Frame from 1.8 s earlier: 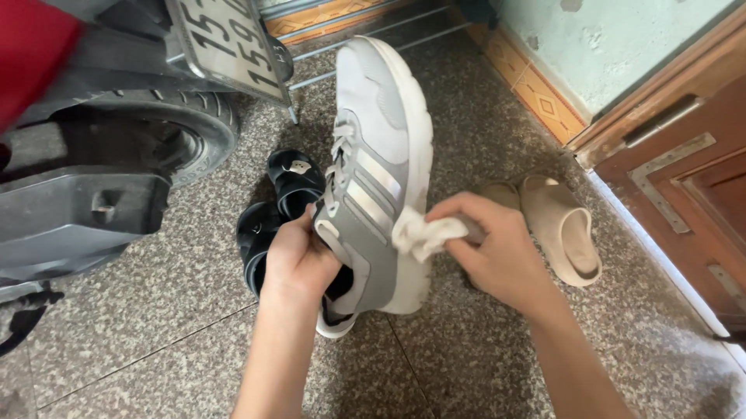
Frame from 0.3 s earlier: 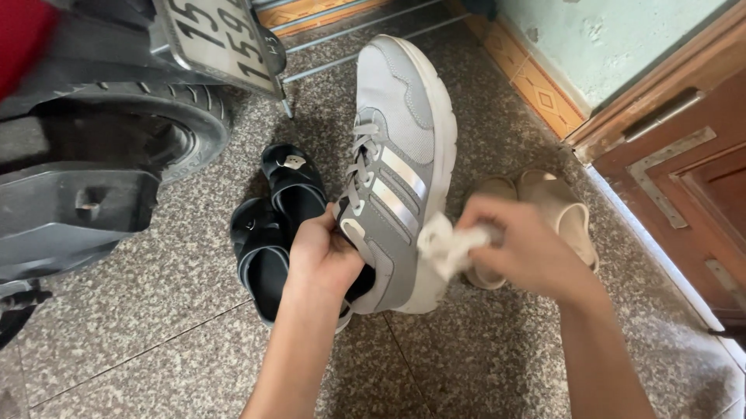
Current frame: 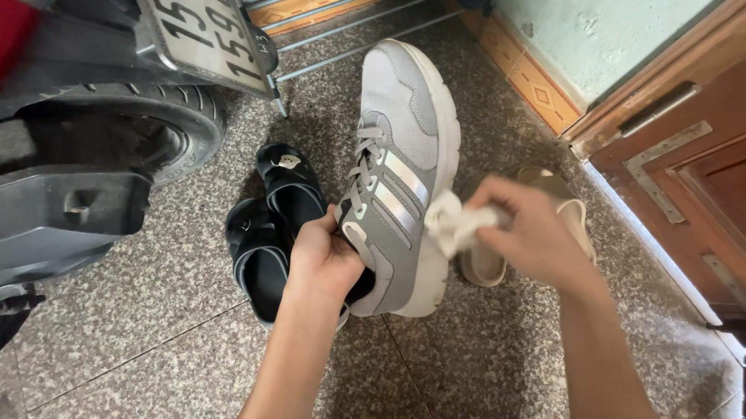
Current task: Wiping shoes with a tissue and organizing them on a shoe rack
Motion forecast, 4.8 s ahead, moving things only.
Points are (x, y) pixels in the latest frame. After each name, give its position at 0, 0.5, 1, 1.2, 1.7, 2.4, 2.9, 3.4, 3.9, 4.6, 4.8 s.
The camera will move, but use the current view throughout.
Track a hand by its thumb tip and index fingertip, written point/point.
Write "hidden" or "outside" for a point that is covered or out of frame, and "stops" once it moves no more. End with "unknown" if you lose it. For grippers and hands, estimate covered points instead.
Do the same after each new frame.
grey sneaker: (400, 184) (407, 186) (412, 187) (418, 202) (422, 258) (407, 270) (413, 267) (411, 263) (422, 179) outside outside
grey sneaker: (338, 318) (338, 318) (338, 318) (338, 318) (338, 318) (338, 318) (368, 248) (370, 249) (377, 199) outside outside
white tissue: (457, 223) (475, 192) (456, 218) (473, 200) (502, 181) (491, 185) (483, 194) (497, 188) (519, 177) (489, 115) (432, 43)
left hand: (333, 208)/(353, 196) (337, 210)/(353, 201) (339, 201)/(359, 195) (349, 204)/(368, 198) (410, 265)/(420, 274) (387, 270)/(377, 290) (382, 305)/(364, 281) (387, 288)/(371, 280) (387, 213)/(370, 203) (340, 13)/(318, 8) outside
right hand: (479, 233)/(468, 223) (491, 202)/(490, 188) (478, 224)/(467, 214) (490, 209)/(484, 200) (519, 190)/(516, 171) (505, 191)/(503, 178) (499, 198)/(497, 183) (512, 194)/(511, 179) (528, 186)/(538, 170) (502, 111)/(504, 43) (439, 33)/outside

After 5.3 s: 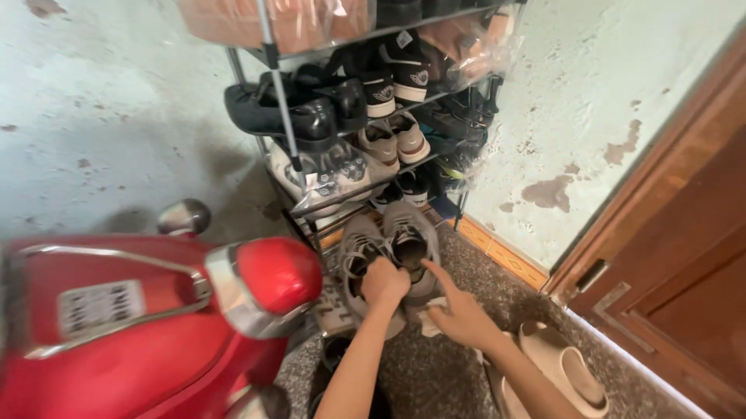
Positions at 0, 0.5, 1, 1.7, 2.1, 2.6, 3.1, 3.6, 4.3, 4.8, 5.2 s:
grey sneaker: (411, 250) (410, 228) (423, 234) (427, 234) (419, 227) (410, 232) (403, 229) (411, 227) hidden hidden hidden
grey sneaker: (365, 265) (369, 242) (387, 255) (372, 251) (393, 241) (380, 247) (372, 246) (382, 239) hidden hidden hidden
white tissue: (431, 318) (428, 274) (437, 271) (448, 268) hidden hidden hidden (441, 273) outside outside outside
left hand: (401, 271)/(392, 281) (399, 248)/(382, 250) (383, 243)/(382, 258) (381, 241)/(372, 233) (412, 271)/(397, 256) (394, 259)/(386, 249) (384, 253)/(380, 246) (419, 264)/(414, 254) outside/(406, 406) outside outside
right hand: (434, 310)/(426, 262) (423, 257)/(418, 248) (435, 257)/(425, 253) (444, 255)/(437, 254) (430, 243)/(424, 240) (416, 233)/(412, 228) (407, 235)/(405, 227) (446, 259)/(441, 260) (439, 414)/(437, 410) outside outside

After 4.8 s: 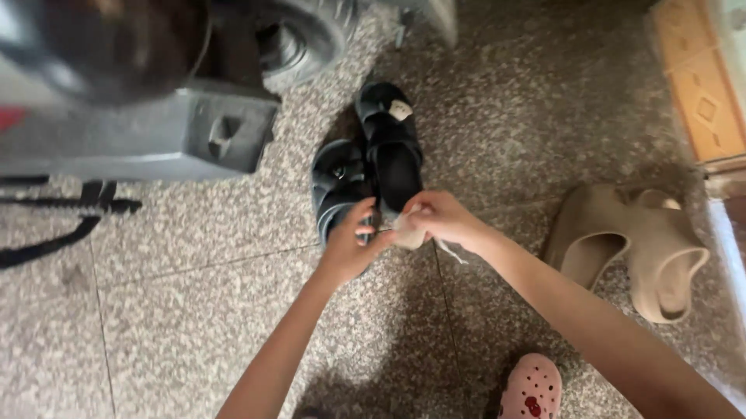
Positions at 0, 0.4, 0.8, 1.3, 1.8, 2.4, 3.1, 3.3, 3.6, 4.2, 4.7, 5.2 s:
white tissue: (409, 230) (344, 247) (322, 239) (329, 234) (355, 222) (409, 180) (412, 134) (395, 131) (408, 117) (399, 131) (418, 139) (474, 176)
black slipper with white charm: (390, 142) (390, 142) (385, 129) (392, 129) (416, 168) (494, 112) outside outside outside outside outside outside
black slipper: (342, 192) (342, 192) (342, 192) (342, 192) (342, 192) (447, 119) (466, 2) (463, 0) outside outside outside outside
left hand: (392, 234)/(371, 201) (345, 247)/(339, 236) (324, 241)/(317, 236) (331, 235)/(315, 232) (353, 221)/(339, 224) (408, 181)/(405, 180) (411, 144)/(401, 145) (404, 132)/(396, 132) (420, 114)/(410, 115) (409, 131)/(397, 130) (427, 142)/(416, 137) (487, 178)/(473, 182)
right hand: (412, 216)/(406, 212) (372, 202)/(371, 205) (357, 156)/(373, 147) (376, 155)/(387, 150) (392, 208)/(408, 189) (467, 144)/(488, 129) outside outside outside outside (523, 59)/(527, 42) (612, 252)/(627, 246)

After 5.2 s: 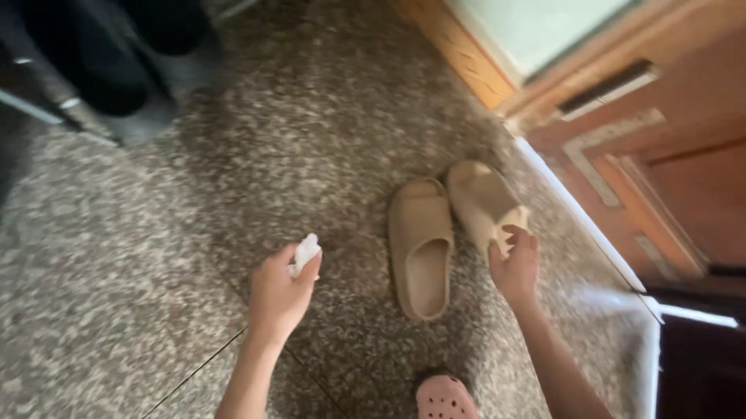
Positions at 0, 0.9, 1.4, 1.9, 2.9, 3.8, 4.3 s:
white tissue: (305, 254) (341, 234) (318, 213) (229, 172) (217, 160) (244, 109) outside
beige slide sandal: (486, 207) (499, 236) (518, 217) (433, 84) outside outside outside
beige slide sandal: (421, 247) (421, 247) (474, 230) (395, 87) outside outside outside
left hand: (318, 254)/(311, 256) (350, 237)/(343, 236) (328, 213)/(317, 208) (236, 175)/(231, 185) (208, 162)/(144, 119) (251, 109)/(233, 84) outside
right hand: (495, 241)/(506, 228) (457, 256)/(494, 245) (489, 239)/(498, 242) (404, 108)/(414, 106) (312, 1)/outside (434, 70)/(421, 56) outside

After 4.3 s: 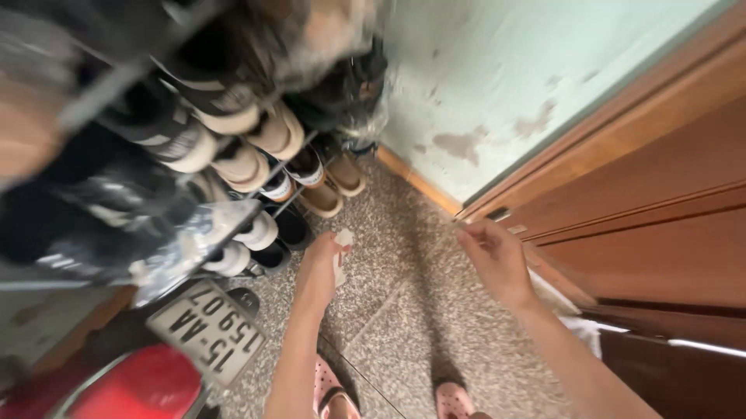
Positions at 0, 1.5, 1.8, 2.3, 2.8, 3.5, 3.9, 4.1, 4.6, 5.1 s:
white tissue: (343, 250) hidden hidden outside outside hidden hidden hidden hidden hidden

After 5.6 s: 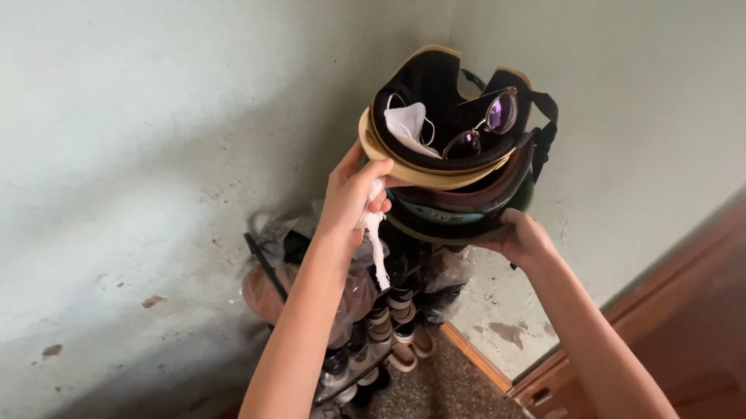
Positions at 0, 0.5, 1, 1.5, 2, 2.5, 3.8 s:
white tissue: (375, 221) (371, 212) (366, 197) (371, 178) (357, 184) (296, 262) (336, 354)
stack of helmets with mask and glasses: (455, 149) (423, 145) (427, 143) (429, 138) stops
left hand: (388, 163)/(382, 131) (371, 167)/(364, 151) (373, 159)/(369, 140) (374, 138)/(375, 131) (358, 144)/(352, 135) (279, 226)/(277, 217) (321, 315)/(322, 315)
right hand: (500, 215)/(483, 212) (474, 190)/(466, 183) (475, 187)/(468, 181) (474, 173)/(464, 184) (481, 172)/(498, 159) (377, 197)/(372, 179) (483, 278)/(481, 280)

